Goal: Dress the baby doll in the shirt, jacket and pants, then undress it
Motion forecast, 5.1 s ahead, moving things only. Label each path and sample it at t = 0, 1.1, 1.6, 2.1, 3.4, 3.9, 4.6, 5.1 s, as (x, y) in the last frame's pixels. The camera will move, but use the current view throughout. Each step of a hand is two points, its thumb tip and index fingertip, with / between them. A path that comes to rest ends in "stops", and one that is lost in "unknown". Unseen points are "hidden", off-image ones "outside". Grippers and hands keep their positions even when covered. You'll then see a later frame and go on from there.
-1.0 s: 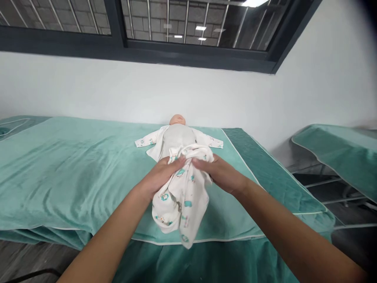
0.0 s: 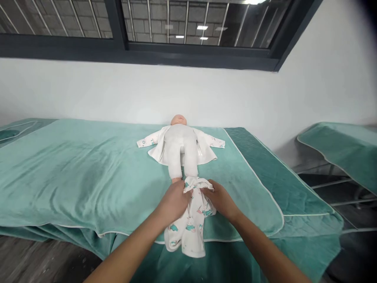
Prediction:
white patterned baby pants: (190, 215) (193, 179) (190, 171) (186, 172) (182, 174) (183, 171) (183, 172) (185, 169)
left hand: (194, 188)/(194, 189) (199, 151)/(195, 154) (192, 142)/(190, 145) (182, 146)/(179, 147) (173, 149)/(174, 150) (172, 147)/(176, 149) (173, 150)/(176, 151) (176, 151)/(180, 151)
right hand: (201, 187)/(202, 188) (204, 155)/(200, 153) (203, 147)/(200, 146) (199, 150)/(198, 149) (177, 156)/(181, 155) (180, 146)/(184, 149) (176, 159)/(177, 160) (179, 149)/(182, 150)

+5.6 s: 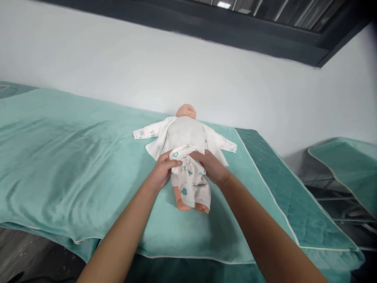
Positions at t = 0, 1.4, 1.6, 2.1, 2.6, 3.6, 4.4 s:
white patterned baby pants: (190, 178) (198, 201) (198, 203) (188, 209) (186, 206) (182, 197) (184, 200)
left hand: (183, 163)/(187, 154) (199, 197)/(200, 191) (202, 207)/(196, 192) (177, 214)/(177, 206) (177, 204)/(177, 206) (168, 179)/(170, 177) (178, 195)/(175, 207)

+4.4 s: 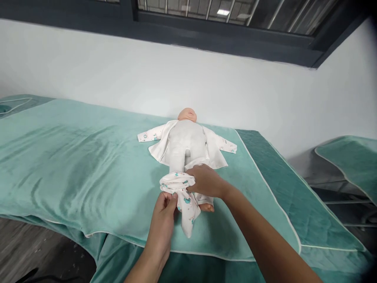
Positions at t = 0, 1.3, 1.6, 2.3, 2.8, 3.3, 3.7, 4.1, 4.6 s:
white patterned baby pants: (185, 198) (185, 179) (187, 176) (188, 182) stops
left hand: (178, 190)/(175, 202) (164, 158)/(165, 161) (164, 151)/(168, 149) (165, 138)/(164, 133) (167, 138)/(166, 141) (150, 130)/(147, 133) (152, 134)/(152, 133) (175, 154)/(172, 156) (173, 153)/(171, 155)
right hand: (187, 186)/(191, 184) (185, 165)/(190, 165) (196, 154)/(195, 147) (207, 139)/(207, 142) (216, 144)/(218, 145) (217, 141)/(218, 145) (223, 140)/(224, 139) (202, 155)/(206, 156) (203, 164)/(203, 158)

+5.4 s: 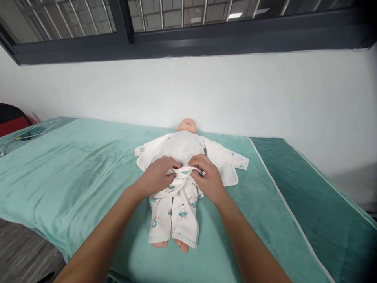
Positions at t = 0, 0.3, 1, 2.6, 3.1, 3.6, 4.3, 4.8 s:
white patterned baby pants: (176, 204) (177, 197) (177, 196) (177, 192) (180, 194) (180, 196) (180, 193) (180, 196)
left hand: (172, 173)/(180, 168) (162, 161)/(165, 152) (165, 163)/(168, 154) (158, 154)/(172, 158) (161, 158)/(159, 164) (164, 160)/(164, 150) (169, 145)/(166, 148) (171, 148)/(174, 152)
right hand: (196, 170)/(190, 169) (205, 165)/(203, 156) (203, 160)/(203, 160) unknown

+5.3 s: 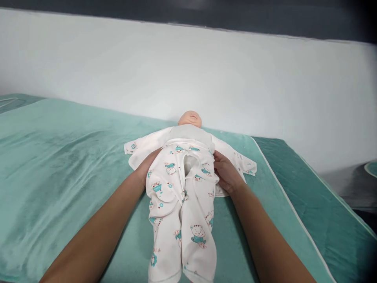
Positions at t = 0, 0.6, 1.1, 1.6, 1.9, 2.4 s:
white patterned baby pants: (181, 206) (183, 206) (184, 207) (185, 204) (185, 203) (188, 196)
left hand: (172, 149)/(175, 154) (171, 147)/(173, 151) (170, 143)/(170, 144) (172, 137)/(170, 140) (176, 136)/(175, 138) (176, 132)/(176, 134)
right hand: (208, 166)/(205, 151) (209, 158)/(207, 155) (210, 156)/(208, 153) (209, 150)/(209, 151) (207, 149)/(207, 149) (206, 141)/(208, 145)

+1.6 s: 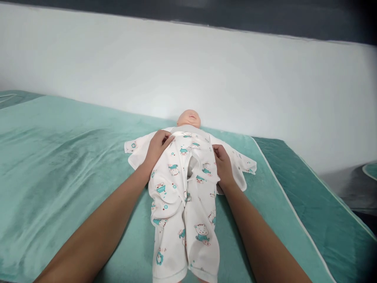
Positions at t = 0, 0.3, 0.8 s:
white patterned baby pants: (185, 203) (185, 201) (188, 195)
left hand: (173, 136)/(171, 139) (177, 134)/(175, 137) (177, 130)/(176, 133)
right hand: (210, 149)/(209, 150) (207, 147)/(207, 148) (207, 140)/(208, 144)

